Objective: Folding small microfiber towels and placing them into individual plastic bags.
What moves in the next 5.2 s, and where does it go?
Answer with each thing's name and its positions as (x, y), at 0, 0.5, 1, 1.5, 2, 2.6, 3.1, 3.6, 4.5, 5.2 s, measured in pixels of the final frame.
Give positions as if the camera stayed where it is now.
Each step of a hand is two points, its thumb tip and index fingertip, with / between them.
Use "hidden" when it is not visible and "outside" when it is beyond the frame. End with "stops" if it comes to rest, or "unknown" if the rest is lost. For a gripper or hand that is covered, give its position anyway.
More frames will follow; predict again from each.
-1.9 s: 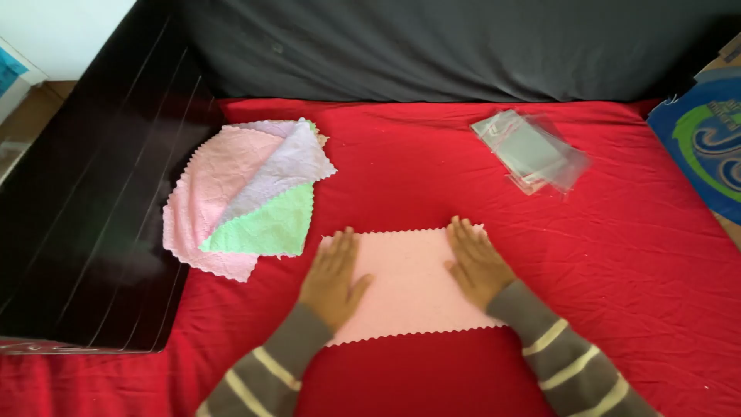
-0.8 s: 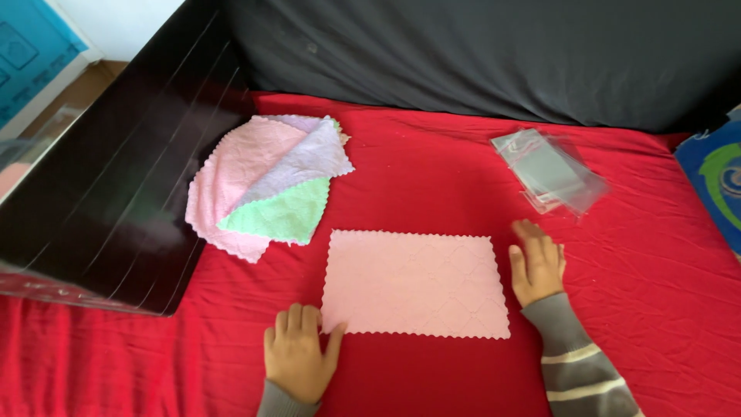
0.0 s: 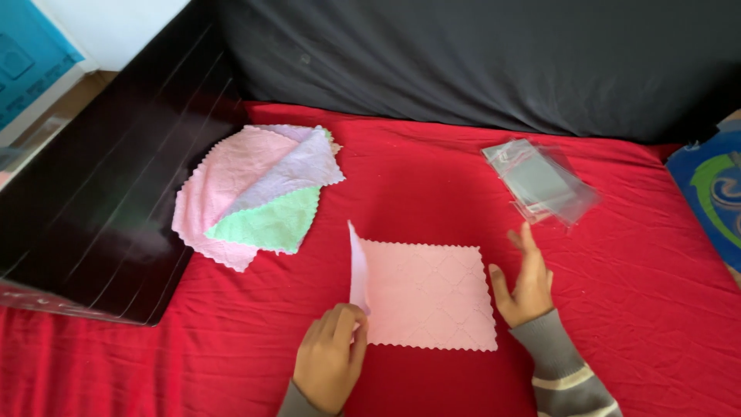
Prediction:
left hand: (358, 322)/(360, 328) (386, 324)/(391, 318) (386, 322)/(392, 316) (393, 325)/(403, 324) (417, 348)/(408, 333) (425, 380)/(384, 305) (405, 357)/(385, 304) (393, 278)/(389, 248) (369, 236)/(349, 207) (420, 312)/(387, 254)
right hand: (493, 270)/(528, 226) (442, 270)/(429, 252) (392, 243)/(392, 244) (401, 246)/(404, 247) (413, 233)/(395, 220) (361, 278)/(350, 246) (393, 238)/(391, 209) (341, 341)/(351, 294) (437, 343)/(438, 320) (484, 333)/(502, 342)

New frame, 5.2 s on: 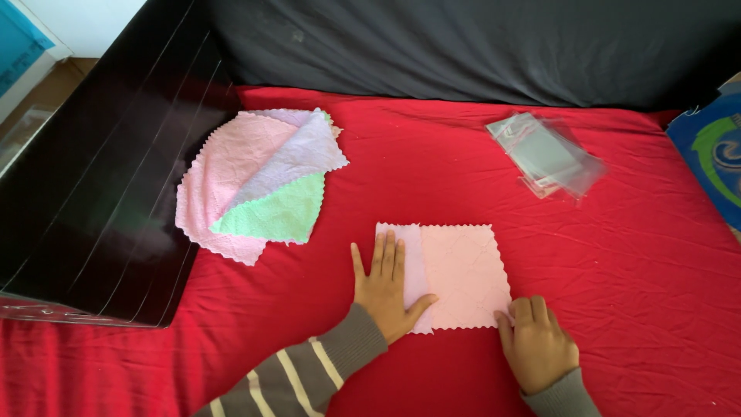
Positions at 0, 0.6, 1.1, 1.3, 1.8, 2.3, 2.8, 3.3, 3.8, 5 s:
pink microfiber towel: (442, 277) (436, 277) (411, 270) (409, 274) (407, 269) (406, 270) (407, 286) (411, 277) (406, 273) (413, 276)
left hand: (438, 295)/(400, 239) (421, 267)/(398, 223) (385, 233)/(394, 229) (377, 227)/(384, 235) (390, 242)/(382, 222) (382, 244)/(376, 213) (402, 262)/(396, 226) (401, 268)/(394, 226) (401, 265)/(393, 225) (404, 273)/(389, 227)
right hand: (500, 311)/(518, 319) (477, 294)/(479, 281) (415, 301)/(400, 300) (446, 267)/(448, 266) (393, 311)/(384, 309) (362, 335)/(374, 306) (402, 249)/(405, 216) (418, 276)/(433, 233) (400, 319)/(409, 269) (427, 272)/(436, 234)

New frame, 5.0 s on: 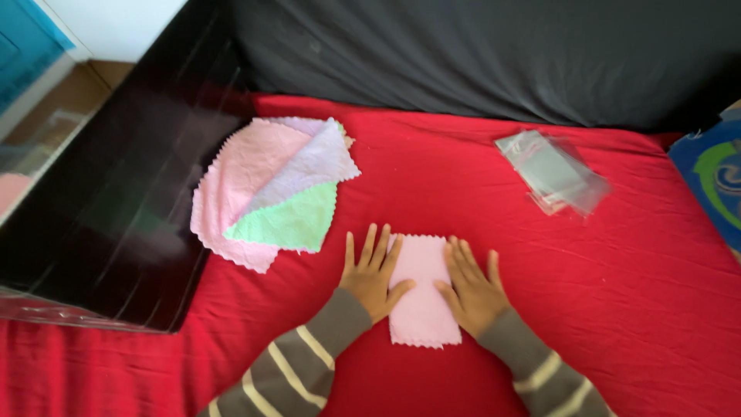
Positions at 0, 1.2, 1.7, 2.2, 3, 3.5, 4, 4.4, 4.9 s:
pink microfiber towel: (423, 288) (422, 289) (420, 287) (414, 305) (414, 288) stops
left hand: (413, 285)/(400, 238) (384, 329)/(395, 324) (390, 322)/(406, 315) (390, 341)/(401, 333) (389, 266)/(382, 263) (395, 269)/(385, 283) (389, 259)/(377, 251) (426, 312)/(422, 261) (424, 309)/(400, 256)
right hand: (436, 285)/(445, 247) (487, 348)/(473, 312) (479, 345)/(466, 308) (437, 351)/(424, 331) (424, 275)/(424, 274) (432, 271)/(442, 266) (384, 324)/(393, 268) (400, 314)/(396, 276) (404, 313)/(419, 257)

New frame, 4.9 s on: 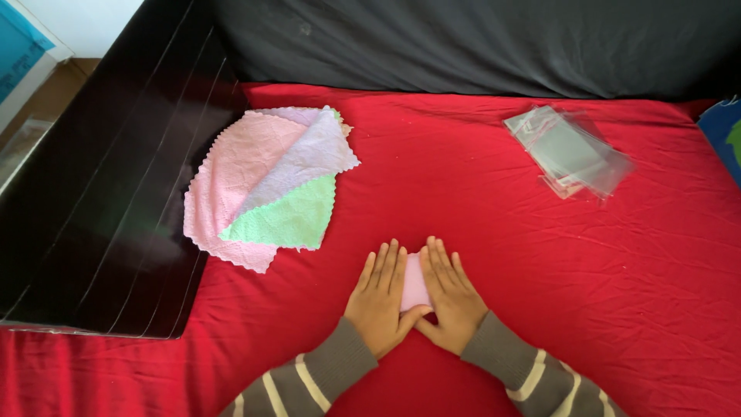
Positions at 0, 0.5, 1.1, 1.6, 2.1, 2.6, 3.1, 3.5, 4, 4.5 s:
pink microfiber towel: (415, 281) (416, 282) (417, 288) (458, 294) (435, 263) (436, 263) (433, 260) (437, 258) (429, 258) (440, 257)
left hand: (430, 305)/(404, 251) (429, 303)/(404, 252) (435, 268)/(423, 245) (447, 306)/(462, 288) (413, 249)/(403, 214) (456, 300)/(432, 243) (440, 287)/(419, 238) (430, 277)/(415, 230) (438, 284)/(412, 235) (452, 301)/(441, 246)
right hand: (409, 309)/(423, 251) (410, 311)/(425, 251) (467, 244)/(471, 216) (465, 234)/(436, 237) (453, 246)/(447, 228) (435, 277)/(435, 236) (440, 270)/(440, 229) (447, 270)/(465, 226) (435, 277)/(441, 235) (449, 271)/(443, 235)

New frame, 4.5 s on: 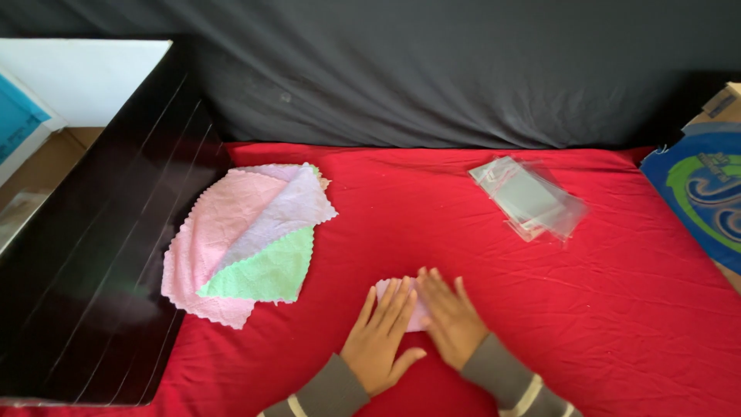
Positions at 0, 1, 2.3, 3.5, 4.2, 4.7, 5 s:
clear plastic bag: (541, 200) (544, 202) (363, 293) (445, 289) (401, 306) (386, 313) (390, 309)
left hand: (427, 348)/(413, 293) (424, 346)/(406, 290) (403, 328)/(398, 285) (388, 325)/(379, 301) (392, 321)/(393, 321) (370, 299)/(401, 296) (379, 300)/(386, 303)
right hand: (424, 318)/(418, 282) (537, 245)/(538, 241) (411, 340)/(406, 324) (461, 318)/(490, 277) (436, 338)/(433, 283) (420, 344)/(423, 344) (438, 287)/(430, 264)

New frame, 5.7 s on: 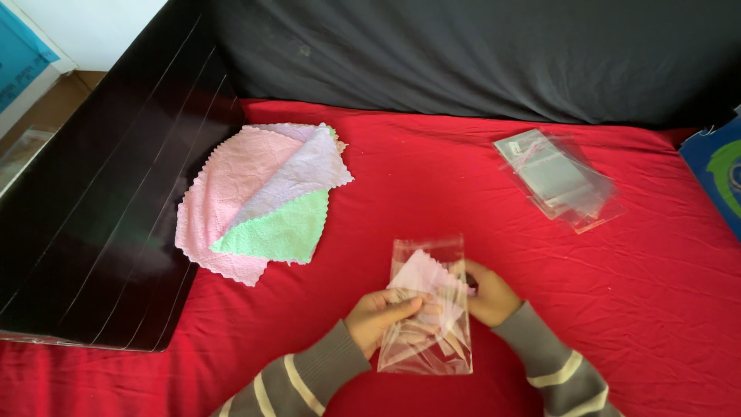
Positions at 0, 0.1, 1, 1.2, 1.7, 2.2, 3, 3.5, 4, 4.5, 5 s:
pink microfiber towel: (428, 287) (436, 287) (498, 251) (485, 264) (460, 285) (465, 286) (463, 307) (462, 316) (458, 321) (455, 311) (447, 312)
clear plastic bag: (426, 306) (429, 310) (443, 318) (444, 336) (435, 350) (431, 332) (428, 359) (432, 374) (425, 373) (422, 368) (418, 368)
left hand: (421, 302)/(434, 300) (423, 307)/(434, 302) (442, 332)/(448, 324) (444, 336)/(453, 327) (426, 322)/(441, 320) (411, 295)/(421, 291) (422, 309)/(431, 308) (437, 339)/(442, 320) (434, 335)/(440, 320) (428, 320)/(433, 301) (428, 329)/(433, 314)
right hand: (441, 292)/(448, 287) (452, 287)/(457, 278) (514, 271)/(534, 255) (503, 276)/(516, 255) (477, 283)/(480, 274) (483, 285)/(481, 272) (470, 308)/(463, 283) (443, 308)/(446, 265) (435, 317)/(435, 268) (459, 306)/(457, 249) (449, 306)/(446, 270)

